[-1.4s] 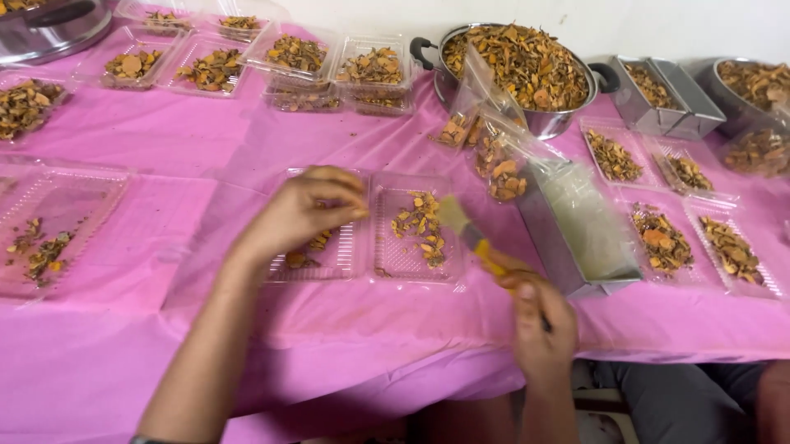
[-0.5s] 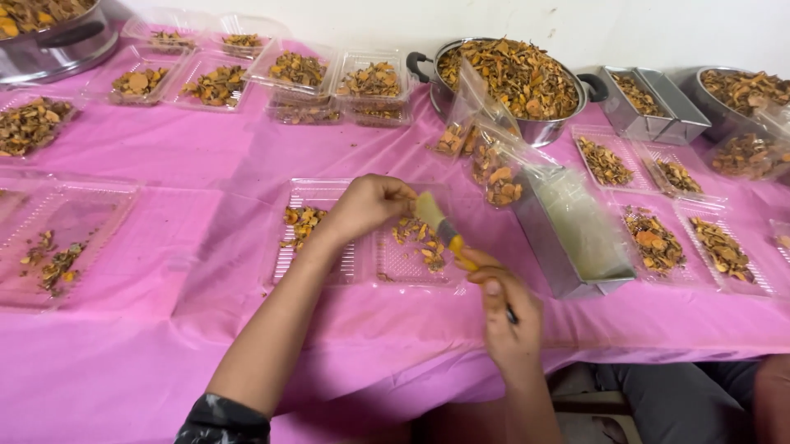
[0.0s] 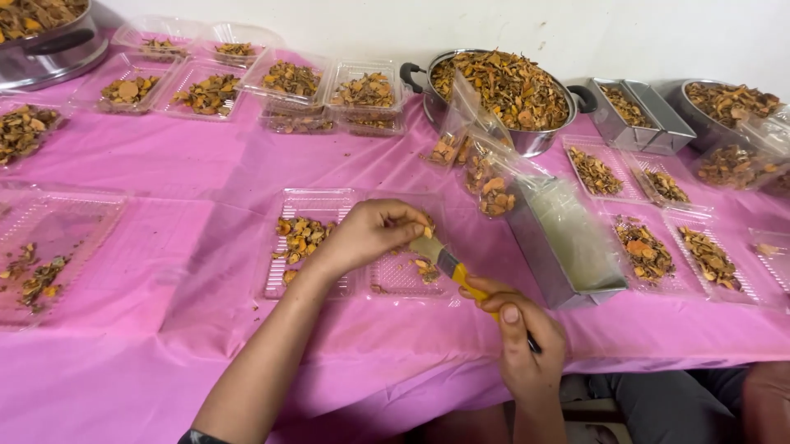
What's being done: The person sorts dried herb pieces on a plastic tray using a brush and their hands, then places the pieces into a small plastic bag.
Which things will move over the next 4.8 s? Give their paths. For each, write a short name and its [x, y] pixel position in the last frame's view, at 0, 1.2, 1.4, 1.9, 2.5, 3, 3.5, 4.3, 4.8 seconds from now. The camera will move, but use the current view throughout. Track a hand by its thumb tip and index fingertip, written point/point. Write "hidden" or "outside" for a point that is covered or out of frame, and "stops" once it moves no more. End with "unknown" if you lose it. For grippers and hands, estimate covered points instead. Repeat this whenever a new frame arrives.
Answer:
yellow-handled paintbrush: [464, 279] [520, 277] [515, 266] [459, 264] [465, 281] [496, 284] [465, 265] [508, 286] [487, 274]
left hand: [420, 231]/[431, 226] [413, 222]/[418, 229] [397, 217]/[403, 223] [391, 211]/[395, 202] [361, 231]/[381, 216] [382, 239]/[380, 246] [418, 219]/[422, 210] [418, 242]/[407, 253] [409, 219]/[412, 221]
right hand: [509, 308]/[480, 310] [571, 314]/[542, 313] [561, 300]/[534, 298] [483, 287]/[464, 289] [502, 314]/[478, 311] [539, 319]/[513, 317] [503, 302]/[472, 300] [550, 320]/[523, 317] [523, 306]/[499, 303]

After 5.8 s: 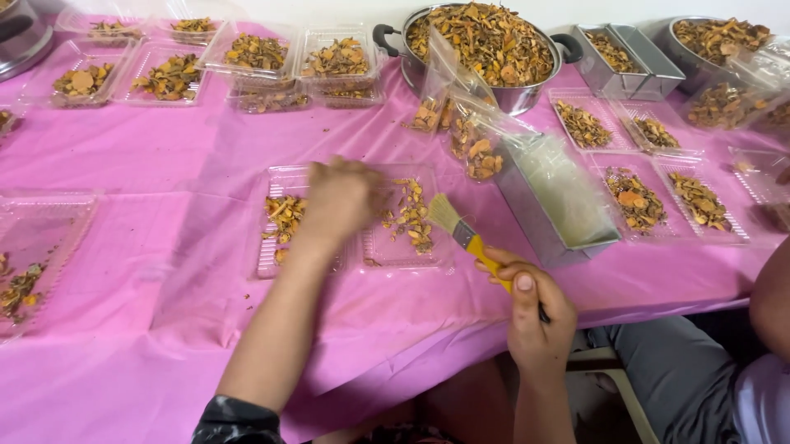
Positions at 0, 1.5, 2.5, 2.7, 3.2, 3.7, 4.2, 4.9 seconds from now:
yellow-handled paintbrush: [478, 248] [476, 234] [484, 244] [479, 237] [429, 255] [467, 255] [430, 251] [473, 252]
left hand: [362, 198]/[364, 200] [318, 195]/[320, 191] [388, 229]/[382, 241] [400, 208]/[397, 214] [362, 173]/[359, 168] [388, 249]/[383, 236] [400, 189]/[407, 188] [376, 207]/[358, 212]
right hand: [522, 277]/[496, 275] [521, 253]/[493, 264] [525, 269]/[501, 270] [524, 267]/[499, 268] [449, 264]/[434, 272] [512, 274]/[488, 285] [457, 262]/[440, 258] [516, 281]/[493, 281]

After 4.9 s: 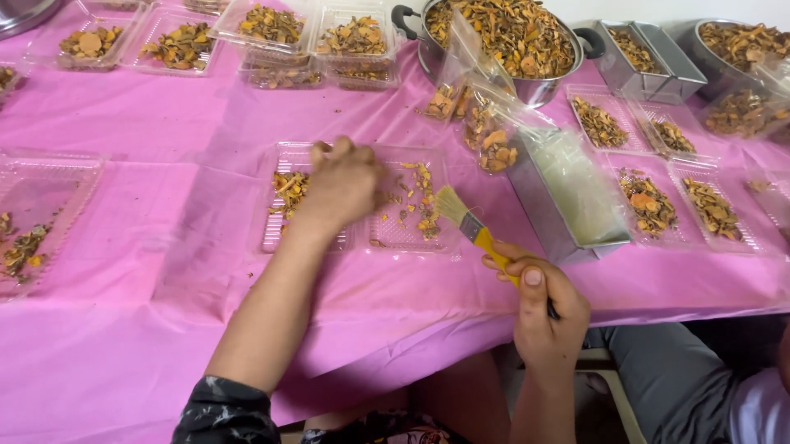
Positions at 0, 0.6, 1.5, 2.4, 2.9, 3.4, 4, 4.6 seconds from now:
yellow-handled paintbrush: [486, 241] [483, 235] [487, 227] [511, 234] [502, 247] [473, 220] [485, 211] [477, 213]
left hand: [387, 191]/[368, 194] [399, 193]/[400, 189] [352, 192]/[354, 181] [355, 185]/[355, 185] unknown
right hand: [530, 272]/[504, 271] [525, 262]/[499, 268] [531, 259]/[503, 264] [565, 268]/[534, 270] [556, 276]/[525, 280] [517, 238]/[502, 242] [516, 235]/[506, 232] [508, 238]/[498, 236]

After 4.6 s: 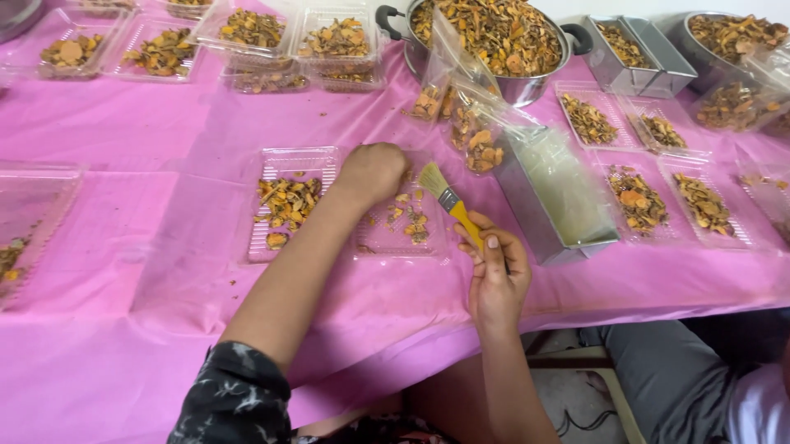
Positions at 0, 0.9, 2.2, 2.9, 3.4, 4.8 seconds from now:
yellow-handled paintbrush: [460, 213] [452, 213] [476, 239] [470, 229] [423, 217] [467, 235]
curled dried herb piece: [406, 174] [389, 171] hidden hidden hidden hidden
left hand: [397, 175]/[397, 172] [394, 174]/[396, 161] [345, 175]/[349, 164] [398, 192]/[405, 188] [398, 162]/[408, 154] [390, 204]/[388, 205]
right hand: [492, 238]/[482, 236] [483, 244]/[463, 251] [514, 257]/[495, 274] [507, 252]/[489, 266] [449, 236]/[439, 250] [501, 258]/[484, 271]

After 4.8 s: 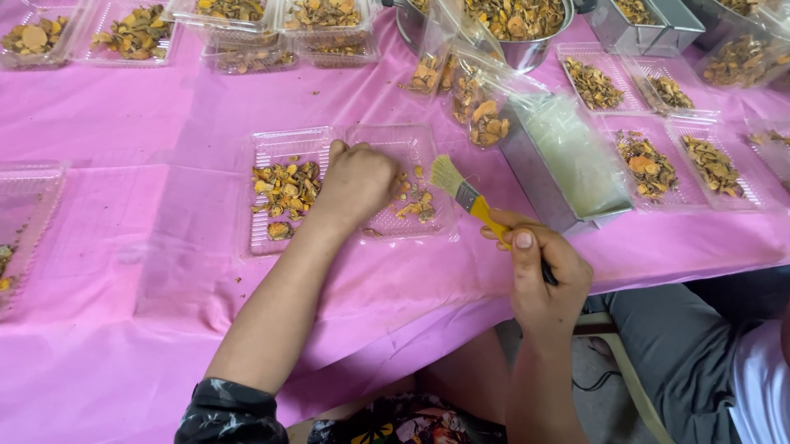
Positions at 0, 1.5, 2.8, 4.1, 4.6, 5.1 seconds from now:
yellow-handled paintbrush: [483, 210] [483, 213] [452, 191] [459, 201] [436, 211] [477, 207]
left hand: [393, 183]/[391, 184] [420, 200]/[410, 174] [407, 150]/[413, 138] [402, 152]/[412, 139] [374, 142]/[381, 125] [403, 216]/[401, 184]
right hand: [521, 231]/[502, 245] [524, 228]/[504, 242] [489, 223]/[471, 227] [506, 220]/[491, 234] [471, 219]/[458, 230] [527, 229]/[506, 245]

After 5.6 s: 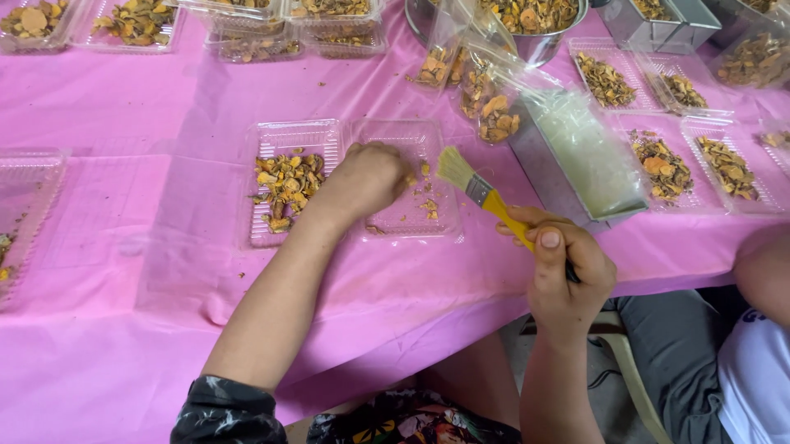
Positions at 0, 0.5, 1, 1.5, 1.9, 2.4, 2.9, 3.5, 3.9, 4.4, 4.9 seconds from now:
yellow-handled paintbrush: [495, 203] [456, 199] [477, 179] [480, 201] [474, 199] [443, 195] [452, 195] [435, 221] [426, 224] [421, 218] [418, 231]
orange dried herb slice: [410, 179] [411, 129] [408, 144] [330, 141] hidden hidden hidden hidden hidden hidden hidden
left hand: [402, 184]/[402, 182] [417, 143]/[420, 125] [417, 153]/[424, 138] [328, 145]/[340, 136] [390, 169]/[391, 165] [352, 159]/[356, 152] [366, 158]/[358, 145] [365, 146]/[366, 151] stops
right hand: [548, 228]/[525, 243] [497, 207]/[488, 227] [534, 209]/[502, 220] [525, 212]/[503, 231] [515, 213]/[496, 228] [464, 203]/[453, 205] [467, 207]/[458, 211] [432, 211]/[445, 229] [421, 206]/[435, 220] [438, 208]/[441, 208] [441, 222]/[439, 221]

